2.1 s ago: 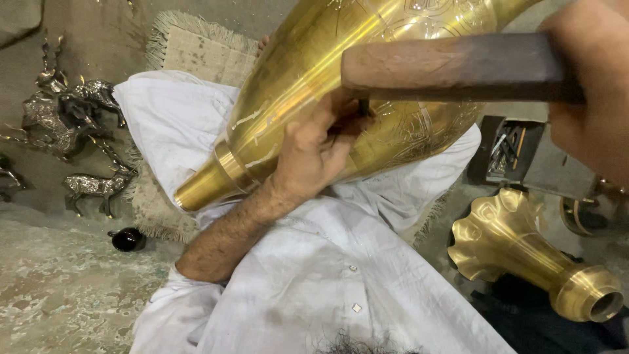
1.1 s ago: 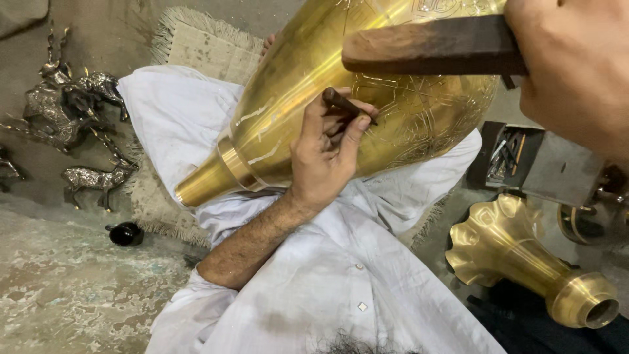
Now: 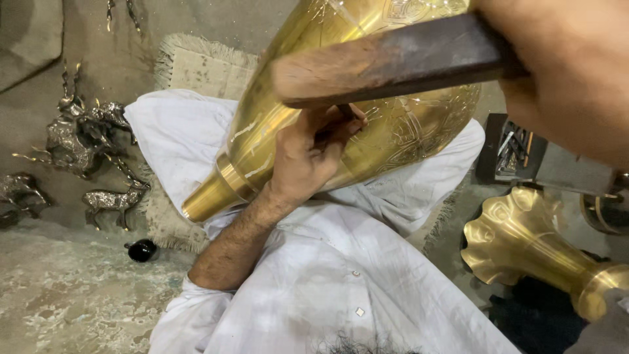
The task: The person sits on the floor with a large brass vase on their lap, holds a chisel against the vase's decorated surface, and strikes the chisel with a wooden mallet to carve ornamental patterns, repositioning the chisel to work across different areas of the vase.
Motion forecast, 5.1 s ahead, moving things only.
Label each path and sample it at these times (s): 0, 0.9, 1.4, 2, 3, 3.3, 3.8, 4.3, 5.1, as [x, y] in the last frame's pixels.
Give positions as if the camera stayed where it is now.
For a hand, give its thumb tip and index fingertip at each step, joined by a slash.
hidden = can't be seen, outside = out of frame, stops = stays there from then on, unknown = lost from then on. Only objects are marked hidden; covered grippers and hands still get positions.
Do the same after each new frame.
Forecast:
wooden mallet: [403, 61] [459, 100] [480, 147] [466, 113] hidden hidden [546, 33] [577, 8] [538, 32]
dark metal chisel: [348, 112] [375, 119] [397, 135] [404, 69] [413, 80] [414, 77] [414, 74] [413, 73] [407, 77]
left hand: [348, 125]/[344, 94] [373, 130]/[401, 103] [379, 133]/[430, 123] [388, 101]/[407, 51] [399, 103]/[401, 75] [397, 102]/[400, 74] [391, 101]/[403, 57] [401, 104]/[405, 63] [395, 109]/[402, 66]
right hand: [484, 67]/[475, 25] [484, 114]/[511, 89] [458, 162]/[481, 152] [474, 140]/[494, 131] [527, 85]/[540, 74] [531, 81]/[545, 71] [532, 67]/[543, 60] [542, 55]/[551, 49] [548, 63]/[553, 62]

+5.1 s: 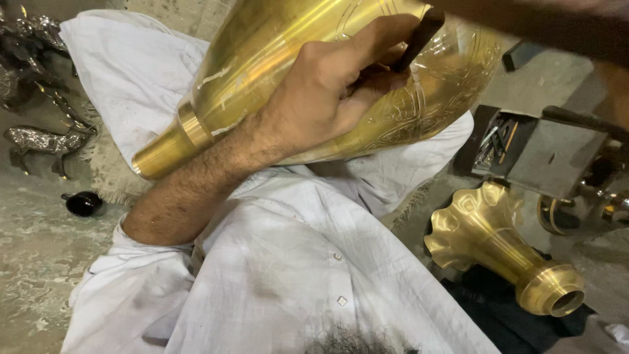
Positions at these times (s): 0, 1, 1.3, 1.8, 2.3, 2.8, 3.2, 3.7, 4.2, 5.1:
wooden mallet: [550, 22] [576, 120] [534, 137] [538, 192] [525, 188] [492, 148] [521, 142] [500, 89] [501, 59] [591, 110]
dark metal chisel: [417, 41] [450, 80] [451, 97] [441, 124] [436, 133] [433, 123] [426, 95] [400, 81] [375, 78] [344, 48]
left hand: [395, 79]/[415, 26] [417, 99]/[458, 70] [414, 116]/[465, 87] [401, 126]/[444, 119] [404, 132]/[428, 127] [396, 125]/[440, 115] [391, 113]/[440, 87] [382, 97]/[420, 58] [366, 99]/[379, 52] [345, 83]/[345, 26]
right hand: [553, 58]/[557, 58] [534, 128]/[555, 113] [493, 136]/[518, 130] [463, 148]/[494, 153] [454, 160]/[469, 165] [463, 154]/[495, 157] [493, 147]/[528, 145] [523, 122]/[550, 111] [550, 86]/[577, 55] [509, 120]/[533, 91]

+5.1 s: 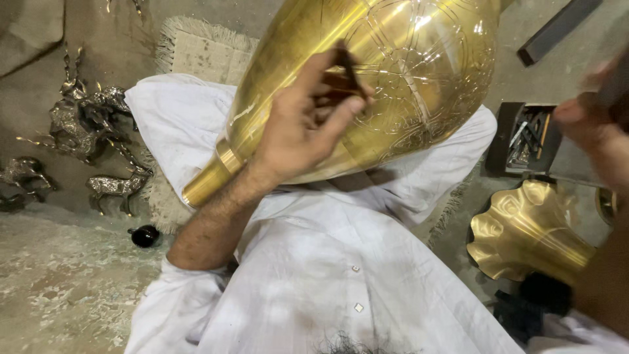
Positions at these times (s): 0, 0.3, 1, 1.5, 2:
wooden mallet: [617, 90] [489, 100] [514, 79] [539, 57] [427, 76]
dark metal chisel: [351, 73] [413, 90] [408, 97] [375, 103] hidden
left hand: [356, 103]/[349, 55] [391, 114]/[411, 74] [390, 122]/[410, 83] [365, 124]/[368, 84] [353, 134]/[346, 116]
right hand: [530, 113]/[549, 81] [490, 143]/[512, 123] [521, 128]/[542, 98] [526, 98]/[534, 61] [537, 77]/[517, 44]

